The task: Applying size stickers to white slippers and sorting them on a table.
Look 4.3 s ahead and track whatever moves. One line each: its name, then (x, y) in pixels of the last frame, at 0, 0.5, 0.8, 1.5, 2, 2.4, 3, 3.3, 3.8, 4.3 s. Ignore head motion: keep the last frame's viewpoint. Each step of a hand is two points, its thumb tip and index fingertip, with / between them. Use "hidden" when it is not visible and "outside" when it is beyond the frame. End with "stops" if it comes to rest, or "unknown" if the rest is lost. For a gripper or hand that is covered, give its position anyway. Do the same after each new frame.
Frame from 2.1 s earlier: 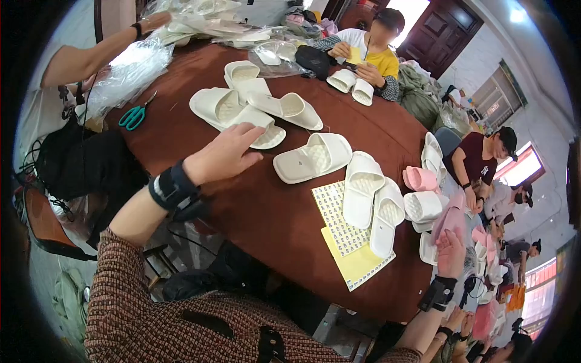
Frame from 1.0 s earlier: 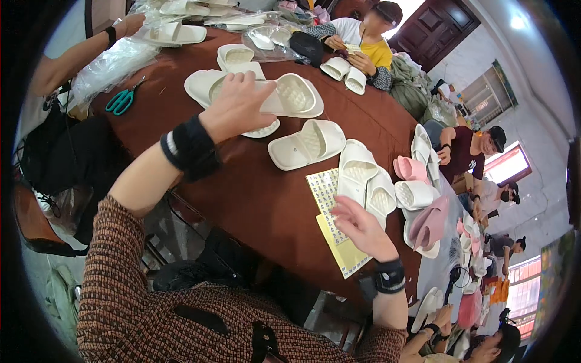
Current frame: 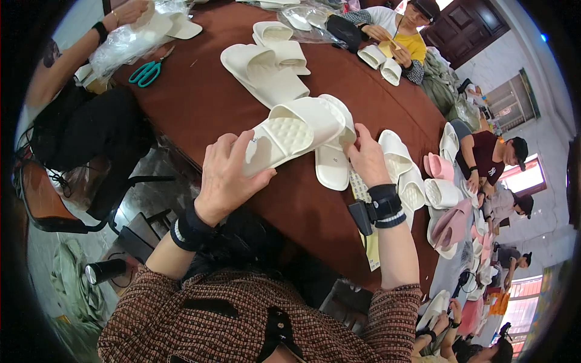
white slipper with size 42 sticker: (290, 132) (277, 127) (305, 160) (307, 172) (308, 173) (306, 170) (309, 170) (309, 168) (313, 172) (312, 197)
white slipper with size 40 sticker: (335, 147) (340, 164) (350, 195) (344, 205) (345, 206) (345, 208) (345, 208) (347, 207) (347, 209) (353, 220)
left hand: (262, 172)/(252, 132) (250, 166)/(235, 129) (282, 202)/(277, 163) (276, 172)/(279, 168) (287, 173)/(284, 166) (283, 170)/(279, 165) (296, 175)/(295, 169) (299, 171)/(298, 165) (283, 186)/(300, 182) (281, 218)/(301, 213)
right hand: (352, 143)/(355, 127) (362, 154)/(366, 137) (373, 190)/(378, 171) (361, 217)/(371, 196) (358, 215)/(369, 198) (358, 216)/(369, 200) (357, 214)/(368, 199) (358, 213)/(369, 198) (358, 216)/(369, 201) (364, 221)/(370, 210)

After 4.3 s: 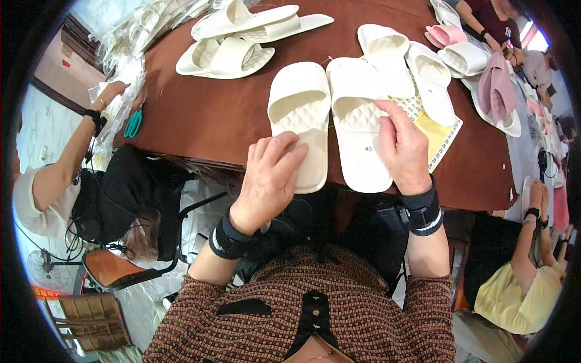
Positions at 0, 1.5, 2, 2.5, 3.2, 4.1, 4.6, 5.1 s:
white slipper with size 42 sticker: (300, 123) (298, 128) (298, 128) (298, 128) (299, 121) (495, 51) (473, 57) (473, 57)
white slipper with size 40 sticker: (359, 123) (356, 123) (356, 121) (355, 120) (356, 87) (513, 57) (492, 81) (492, 81)
white slipper with size 38 sticker: (242, 19) (242, 19) (242, 19) (242, 19) (242, 19) (242, 19) (242, 19) (274, 31)
right hand: (383, 122)/(379, 105) (383, 125)/(377, 113) (380, 123)/(375, 112) (380, 127)/(374, 114) (324, 134)/(323, 110) (505, 52)/(503, 49) (476, 87)/(477, 73) (443, 130)/(441, 110)

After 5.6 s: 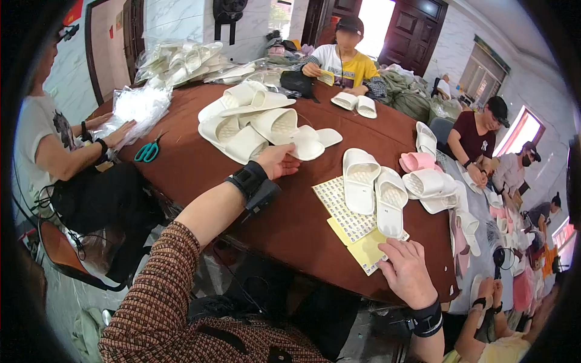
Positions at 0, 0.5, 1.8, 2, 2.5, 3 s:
white slipper with size 38 sticker: (288, 132) (291, 109) (307, 171) (296, 167) (273, 200) (276, 193)
white slipper: (325, 138) (325, 138) (353, 180) (330, 213) (323, 212) (320, 218)
left hand: (294, 144)/(296, 153) (272, 111)/(281, 110) (251, 164)/(294, 149) (255, 189)/(280, 175) (259, 217)/(266, 217) (251, 216)/(249, 210)
right hand: (381, 264)/(384, 248) (373, 262)/(375, 244) (328, 219)/(329, 196) (337, 216)/(336, 200) (341, 212)/(345, 196) (386, 240)/(386, 228)

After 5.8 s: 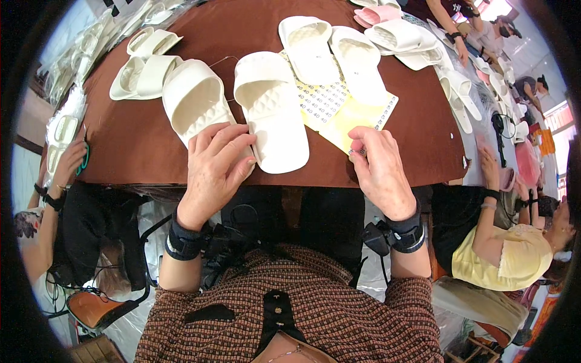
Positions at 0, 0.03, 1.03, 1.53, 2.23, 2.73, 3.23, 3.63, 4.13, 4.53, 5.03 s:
small size 40 sticker: (351, 152) (351, 153) (354, 151) (358, 150) hidden hidden hidden (279, 132) hidden hidden hidden
left hand: (250, 157)/(249, 138) (249, 158)/(250, 138) (250, 158)/(249, 138) (249, 158)/(249, 137) (256, 162)/(255, 141) (256, 162)/(255, 141) (255, 162)/(255, 139) (252, 161)/(268, 141) (258, 153)/(280, 134) (258, 155)/(278, 134) (259, 156)/(273, 136)
right hand: (358, 155)/(353, 136) (358, 155)/(353, 136) (362, 151)/(358, 131) (364, 146)/(357, 129) (277, 134)/(265, 127) (280, 131)/(266, 123) (280, 141)/(268, 132) (288, 130)/(273, 124) (290, 131)/(276, 125) (315, 131)/(289, 125) (307, 143)/(285, 134)

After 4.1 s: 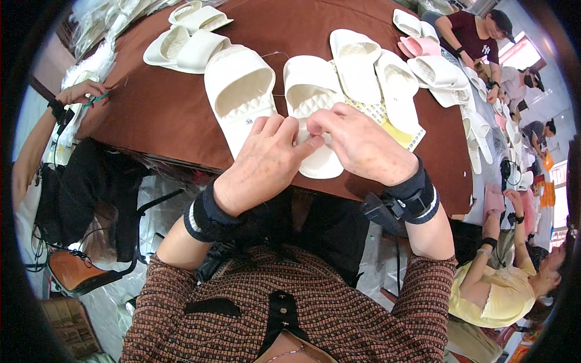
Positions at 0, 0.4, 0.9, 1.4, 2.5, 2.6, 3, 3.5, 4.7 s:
white slipper with size 38 sticker: (242, 100) (242, 100) (242, 100) (242, 100) (242, 100) (242, 100) (242, 100) (242, 100) (256, 120)
white slipper: (313, 113) (313, 113) (313, 113) (313, 113) (313, 113) (313, 113) (313, 113) (311, 110) (358, 105)
small size 40 sticker: hidden hidden hidden (319, 139) (318, 139) (318, 139) (319, 133) (319, 133) (368, 124)
left hand: (294, 153)/(319, 139) (292, 155)/(317, 139) (294, 156)/(313, 140) (292, 158)/(310, 141) (292, 154)/(305, 139) (292, 154)/(305, 139) (292, 153)/(306, 138) (292, 156)/(307, 140) (223, 116)/(216, 92)
right hand: (331, 139)/(319, 131) (353, 144)/(331, 134) (344, 154)/(328, 141) (349, 149)/(336, 141) (336, 159)/(327, 148) (336, 162)/(328, 151) (345, 140)/(332, 129) (317, 79)/(307, 52) (379, 64)/(366, 34)

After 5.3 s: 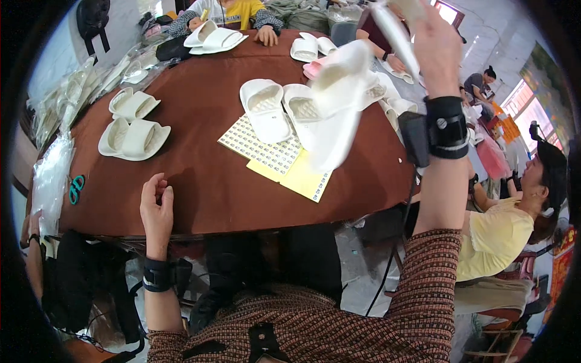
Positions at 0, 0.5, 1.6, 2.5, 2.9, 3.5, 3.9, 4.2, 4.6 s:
white slipper: (396, 36) (392, 117) hidden hidden hidden hidden hidden hidden hidden
white slipper with size 42 sticker: (117, 138) (117, 138) (157, 138) (197, 174) (171, 184) (190, 178) stops
white slipper with size 38 sticker: (143, 140) (143, 140) (203, 144) (261, 179) (286, 154) (234, 167) stops
left hand: (167, 189)/(161, 175) (166, 191)/(160, 174) (180, 161)/(186, 148) (179, 184)/(163, 158) (142, 190)/(137, 152) (194, 205)/(196, 178) (243, 226)/(244, 203) stops
right hand: (415, 22)/(416, 6) (380, 122)/(382, 109) (296, 187)/(288, 146) (300, 175)/(289, 165) (344, 118)/(330, 111) (251, 117)/(249, 109) (255, 167)/(243, 163) (258, 174)/(243, 162) (254, 175)/(240, 164)

